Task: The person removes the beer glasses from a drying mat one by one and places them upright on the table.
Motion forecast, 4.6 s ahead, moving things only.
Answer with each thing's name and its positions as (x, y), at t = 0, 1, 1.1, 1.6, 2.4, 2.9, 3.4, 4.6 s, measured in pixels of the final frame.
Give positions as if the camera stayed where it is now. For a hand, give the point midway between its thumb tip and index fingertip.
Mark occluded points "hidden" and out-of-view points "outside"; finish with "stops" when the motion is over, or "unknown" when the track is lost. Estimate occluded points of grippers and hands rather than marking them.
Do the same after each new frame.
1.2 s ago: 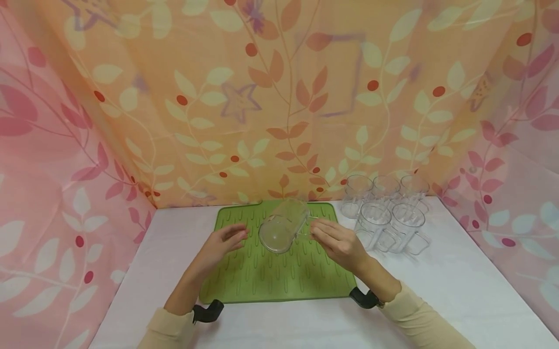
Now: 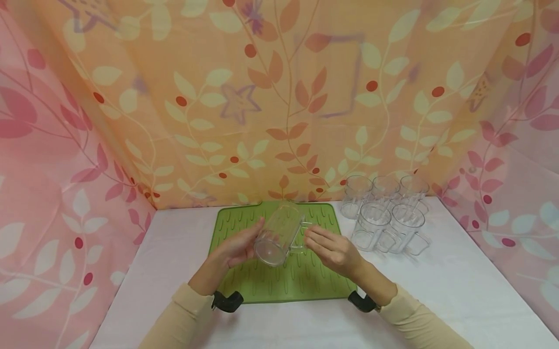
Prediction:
clear glass beer mug with handle: (280, 234) (279, 237) (280, 237) (278, 235) (279, 236) (281, 242) (284, 246) (287, 247)
left hand: (269, 223) (272, 228) (272, 228) (272, 234) (272, 236) (276, 242) (277, 247) (280, 249)
right hand: (305, 243) (301, 247) (301, 248) (300, 251) (307, 233) (309, 229) (310, 230) (310, 236)

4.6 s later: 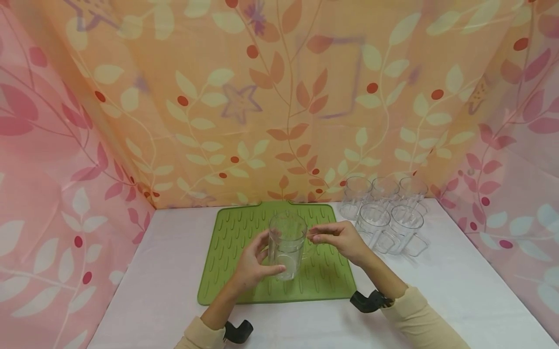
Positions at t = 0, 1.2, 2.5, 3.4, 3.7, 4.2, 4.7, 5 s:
clear glass beer mug with handle: (287, 247) (290, 246) (341, 209) (393, 190) (411, 184) (437, 183) (452, 190) (457, 197)
left hand: (280, 249) (283, 248) (236, 255) (214, 270) (212, 277) (211, 281) (210, 285) (209, 287)
right hand: (310, 236) (315, 234) (370, 209) (428, 191) (447, 190) (471, 192) (489, 197) (494, 206)

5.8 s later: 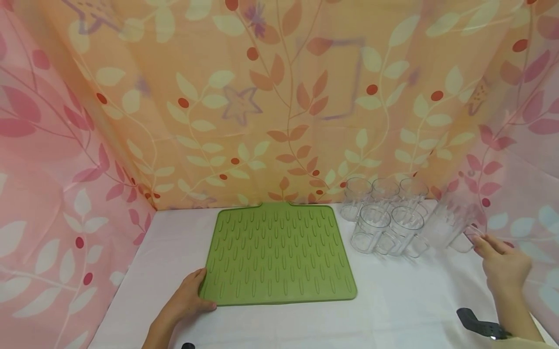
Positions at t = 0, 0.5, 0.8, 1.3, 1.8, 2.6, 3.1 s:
clear glass beer mug with handle: (450, 222) (431, 233) stops
right hand: (478, 233) (461, 242) (455, 244) (457, 245) (458, 246) (476, 248) (476, 248)

